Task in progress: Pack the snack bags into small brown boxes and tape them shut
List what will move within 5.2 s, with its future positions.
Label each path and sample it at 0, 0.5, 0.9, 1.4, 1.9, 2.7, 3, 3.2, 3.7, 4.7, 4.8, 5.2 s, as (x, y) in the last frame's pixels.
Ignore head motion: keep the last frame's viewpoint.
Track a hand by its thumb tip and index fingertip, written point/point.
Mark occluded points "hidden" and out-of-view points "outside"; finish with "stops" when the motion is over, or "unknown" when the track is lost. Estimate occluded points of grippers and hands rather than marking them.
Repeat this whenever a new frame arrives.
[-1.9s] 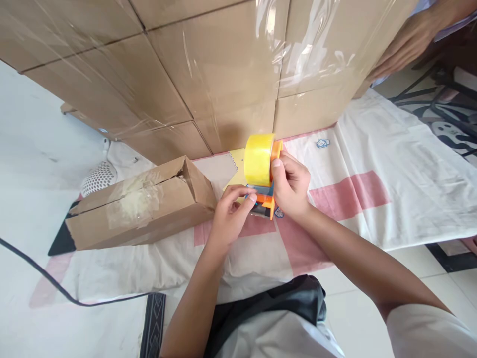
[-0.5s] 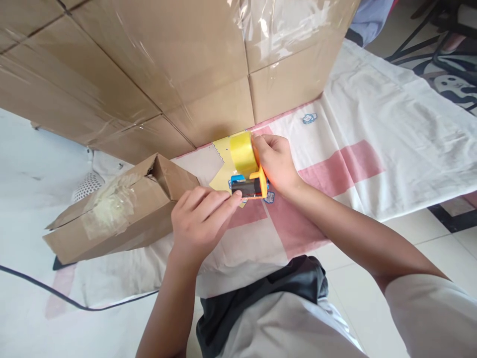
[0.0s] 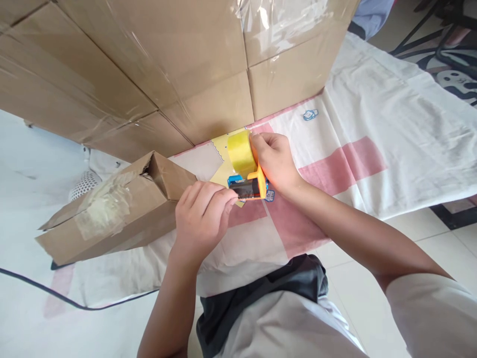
orange and blue tape dispenser with yellow roll: (247, 168) (247, 165) (245, 167) (243, 169) (244, 171) (243, 165) (242, 165) (242, 163) (242, 162) (240, 165) (242, 163) (248, 155)
strip of clear tape: hidden hidden hidden hidden hidden hidden hidden hidden (239, 212) (241, 204) (243, 205) (252, 214)
left hand: (230, 198)/(235, 200) (229, 200)/(236, 197) (239, 212)/(247, 201) (234, 206)/(239, 213) (219, 212)/(228, 219) (234, 203)/(236, 218) (236, 203)/(232, 219) (236, 208)/(230, 227) (229, 211)/(247, 227) (241, 202)/(248, 221) (240, 205)/(250, 225) (249, 221)/(255, 250)
right hand: (247, 128)/(262, 154) (248, 124)/(263, 153) (246, 124)/(262, 155) (240, 137)/(258, 162) (242, 133)/(260, 159) (253, 134)/(265, 163) (253, 135)/(266, 163) (253, 133)/(266, 162) (258, 131)/(267, 159) (253, 126)/(268, 154) (255, 124)/(271, 153) (263, 113)/(277, 146)

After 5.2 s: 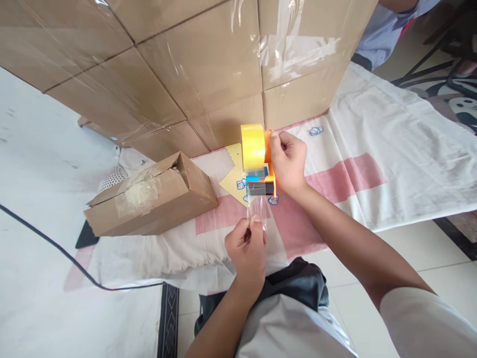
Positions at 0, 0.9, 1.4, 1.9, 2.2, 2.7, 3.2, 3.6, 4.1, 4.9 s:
orange and blue tape dispenser with yellow roll: (258, 160) (268, 155) (259, 165) (260, 164) (255, 170) (258, 173) (286, 152) (327, 140) (320, 140) (320, 140)
strip of clear tape: (257, 211) (266, 215) (263, 228) (266, 223) (255, 219) (262, 215) (261, 203) (237, 205) (201, 221) (141, 256)
left hand: (255, 216)/(258, 242) (269, 228)/(278, 240) (267, 260)/(274, 248) (249, 240)/(247, 226) (261, 217)/(265, 225) (270, 209)/(276, 215) (267, 196)/(273, 202) (241, 210)/(246, 201) (199, 236)/(208, 221) (129, 265)/(131, 244)
right hand: (273, 127)/(283, 154) (288, 119)/(296, 149) (278, 131)/(289, 159) (283, 128)/(291, 159) (271, 138)/(280, 164) (268, 140)/(278, 159) (307, 114)/(304, 130) (351, 109)/(349, 132) (265, 176)/(262, 164) (134, 253)/(158, 254)

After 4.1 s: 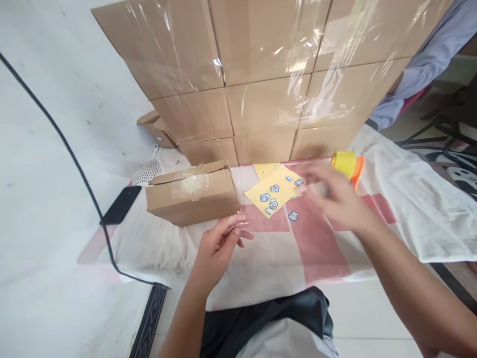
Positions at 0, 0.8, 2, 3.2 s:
small brown cardboard box: (192, 194) (192, 194) (196, 191) (180, 200)
strip of clear tape: (240, 217) (195, 232) (191, 176) (177, 191)
left hand: (240, 228)/(247, 218) (176, 240)/(177, 224) (203, 208)/(206, 193) (168, 218)/(174, 208)
right hand: (304, 188)/(301, 180) (196, 225)/(211, 232) (202, 159)/(205, 148) (271, 175)/(269, 167)

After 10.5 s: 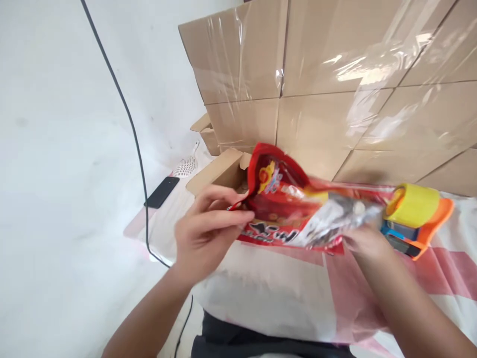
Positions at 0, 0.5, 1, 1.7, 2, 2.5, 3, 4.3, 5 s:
small brown cardboard box: (220, 177) (220, 177) (220, 177) (220, 177) (220, 177) (220, 177) (220, 177) (240, 204) (240, 200)
red snack bag: (306, 206) (316, 185) (321, 175) (344, 158) (319, 179) (208, 200) (240, 179) (238, 204) hidden

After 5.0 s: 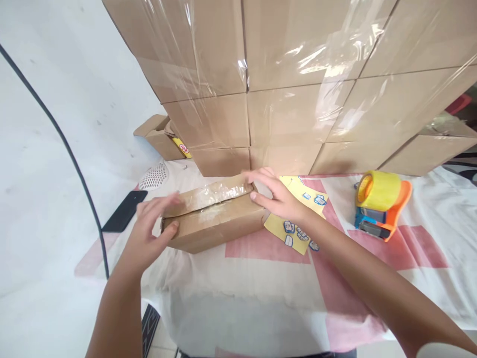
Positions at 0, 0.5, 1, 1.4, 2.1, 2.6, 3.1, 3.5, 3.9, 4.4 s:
orange and blue tape dispenser with yellow roll: (381, 203) (381, 203) (370, 205) (333, 193) (323, 193) (319, 195) (323, 196) (318, 194) (321, 196) (337, 188)
left hand: (176, 218)/(179, 192) (199, 224)/(193, 200) (266, 261)/(273, 266) (324, 226)/(311, 239) (304, 226)/(302, 232) (311, 230)/(307, 245) (312, 223)/(298, 241) (311, 223)/(305, 237) (309, 228)/(306, 245) (313, 243)/(310, 262)
right hand: (249, 192)/(239, 169) (423, 171)/(413, 171) (388, 176)/(385, 203) (367, 171)/(351, 202) (356, 176)/(337, 200) (352, 174)/(331, 194) (356, 177)/(344, 204) (341, 181)/(332, 204) (352, 169)/(346, 197) (379, 167)/(359, 188)

